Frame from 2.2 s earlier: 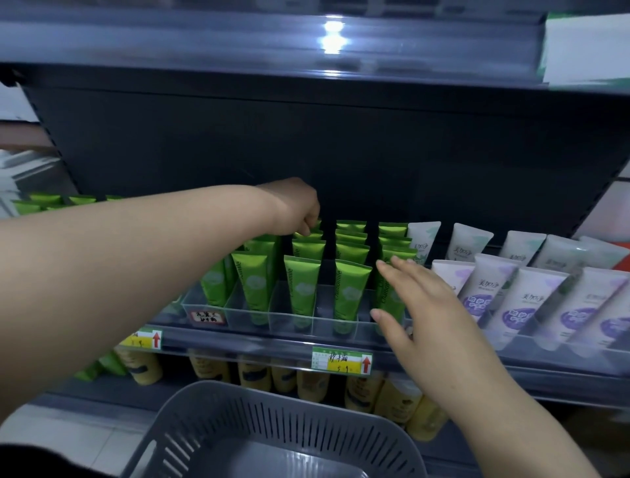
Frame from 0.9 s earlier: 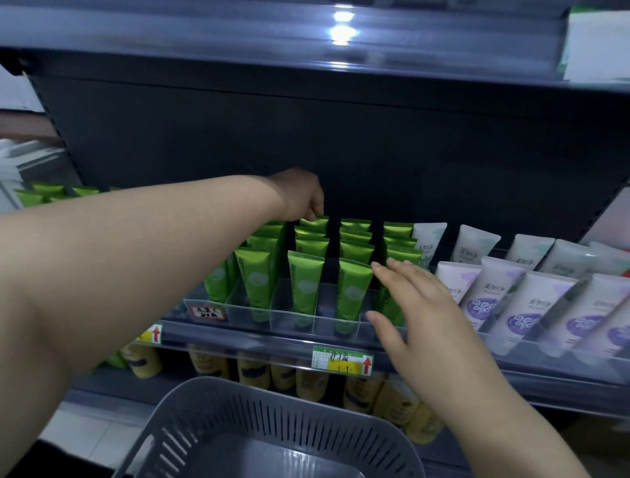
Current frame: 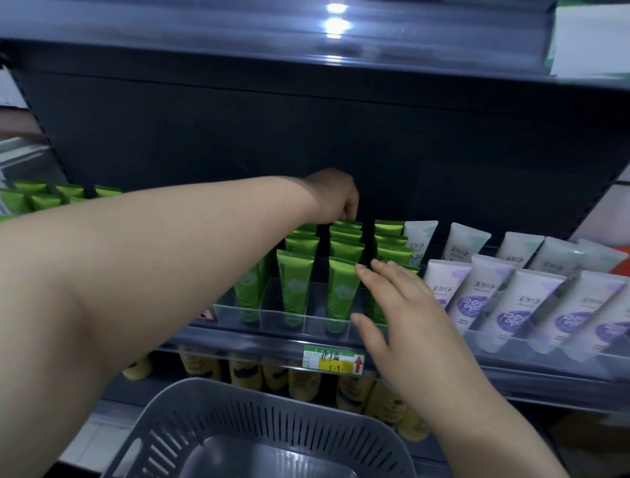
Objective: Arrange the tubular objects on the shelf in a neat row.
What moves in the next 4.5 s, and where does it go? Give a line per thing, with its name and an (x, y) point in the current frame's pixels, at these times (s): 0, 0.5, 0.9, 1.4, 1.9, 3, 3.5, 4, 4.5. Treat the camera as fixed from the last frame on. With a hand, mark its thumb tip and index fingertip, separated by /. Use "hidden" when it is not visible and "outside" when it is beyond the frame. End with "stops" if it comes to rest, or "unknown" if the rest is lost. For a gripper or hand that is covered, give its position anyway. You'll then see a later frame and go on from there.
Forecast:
left hand: (343, 208)/(353, 214) (332, 194)/(341, 193) (310, 204)/(316, 201) (301, 229)/(303, 223) (304, 225)/(306, 215) (300, 228)/(305, 217) (297, 228)/(306, 217) (309, 192)/(319, 187) (303, 210)/(318, 212)
right hand: (348, 306)/(350, 248) (348, 307)/(347, 250) (342, 310)/(342, 253) (338, 315)/(337, 261) (340, 316)/(337, 260) (339, 317)/(336, 259) (335, 318)/(332, 262) (333, 323)/(328, 268) (336, 330)/(332, 280)

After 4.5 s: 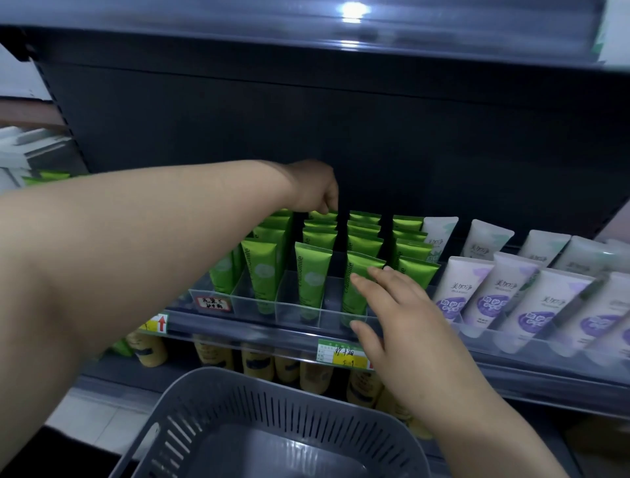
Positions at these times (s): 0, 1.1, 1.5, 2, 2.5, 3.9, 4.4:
left hand: (320, 204)/(335, 206) (294, 203)/(306, 195) (268, 208)/(277, 206) (267, 208)/(278, 206) (349, 236)/(363, 210) (463, 260)/(470, 246) (477, 260)/(475, 254)
right hand: (353, 324)/(351, 275) (355, 310)/(353, 252) (358, 314)/(357, 254) (355, 319)/(353, 264) (380, 304)/(382, 244) (564, 279)/(559, 243) (547, 259)/(524, 232)

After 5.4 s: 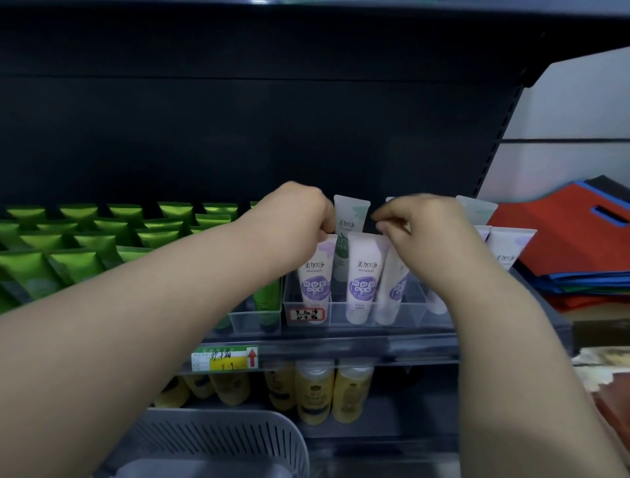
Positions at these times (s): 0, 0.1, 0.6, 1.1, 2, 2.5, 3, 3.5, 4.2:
white tube with purple label: (393, 283) (396, 281) (398, 284) (419, 281) stops
white tube with purple label: (438, 301) (438, 301) (457, 272) (456, 270) (462, 284) stops
white tube with purple label: (508, 245) (508, 245) (508, 245) (508, 245) (507, 278) (511, 283) stops
white tube with green leaf print: (440, 218) (440, 218) (440, 218) (440, 218) (440, 218) (440, 218) (448, 226) (471, 225) (456, 238)
white tube with green leaf print: (477, 210) (477, 210) (477, 210) (477, 210) (477, 210) (477, 210) (493, 226) (500, 228) hidden
left hand: (322, 227)/(331, 227) (327, 221)/(340, 220) (417, 228)/(412, 223) (428, 224)/(435, 231) (442, 205)/(434, 212) (448, 171)/(449, 171) (445, 198)/(445, 201) (462, 206)/(458, 206) (372, 190)/(373, 182)
right hand: (382, 215)/(369, 210) (406, 206)/(392, 199) (489, 235)/(462, 223) (489, 235)/(471, 227) (515, 235)/(497, 232) (494, 188)/(484, 185) (500, 204)/(484, 204) (497, 212)/(487, 207) (402, 200)/(389, 187)

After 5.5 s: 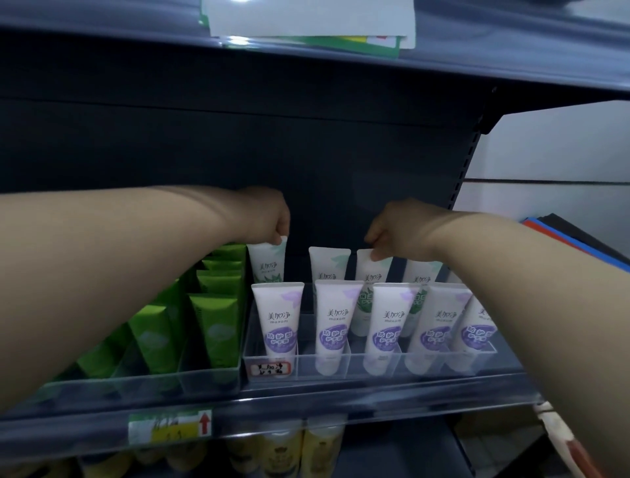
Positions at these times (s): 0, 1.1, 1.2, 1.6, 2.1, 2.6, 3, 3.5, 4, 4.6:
white tube with purple label: (472, 335) (472, 335) (472, 335) (472, 335) (472, 335) (486, 330) (482, 327) hidden hidden (478, 341)
white tube with green leaf print: (454, 277) (454, 277) (454, 277) (454, 277) (454, 277) (454, 277) (454, 277) hidden hidden (468, 272)
left hand: (281, 240)/(285, 233) (286, 213)/(297, 211) (282, 213)/(295, 209) (297, 222)/(311, 214) (347, 313)/(363, 278) (384, 297)/(399, 266) (369, 277)/(379, 251) (272, 235)/(294, 208) (276, 224)/(300, 198) (338, 258)/(361, 229)
right hand: (368, 254)/(363, 237) (341, 247)/(322, 249) (342, 247)/(322, 246) (371, 232)/(349, 218) (500, 283)/(474, 262) (517, 283)/(482, 271) (505, 270)/(474, 257) (340, 233)/(321, 227) (326, 250)/(314, 246) (500, 261)/(473, 261)

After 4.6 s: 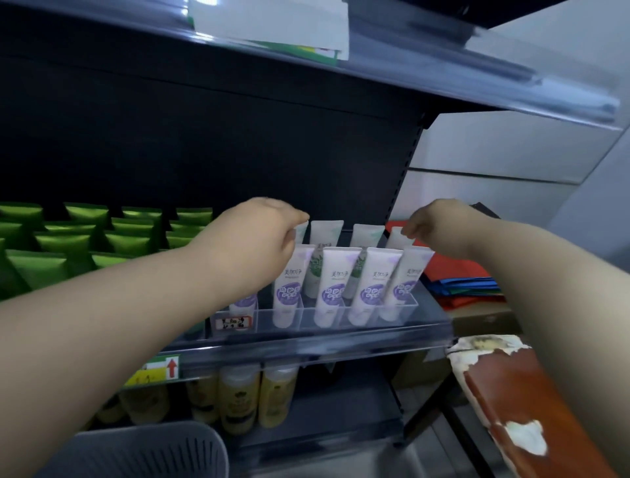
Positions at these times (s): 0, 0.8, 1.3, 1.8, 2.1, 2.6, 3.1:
left hand: (293, 220)/(313, 199) (305, 215)/(324, 197) (273, 204)/(294, 185) (255, 203)/(274, 184) (242, 202)/(263, 182) (239, 199)/(261, 179) (228, 203)/(250, 182)
right hand: (421, 231)/(403, 232) (397, 221)/(390, 222) (345, 210)/(338, 214) (344, 208)/(336, 219) (341, 210)/(331, 218) (332, 220)/(326, 219) (330, 223)/(327, 219)

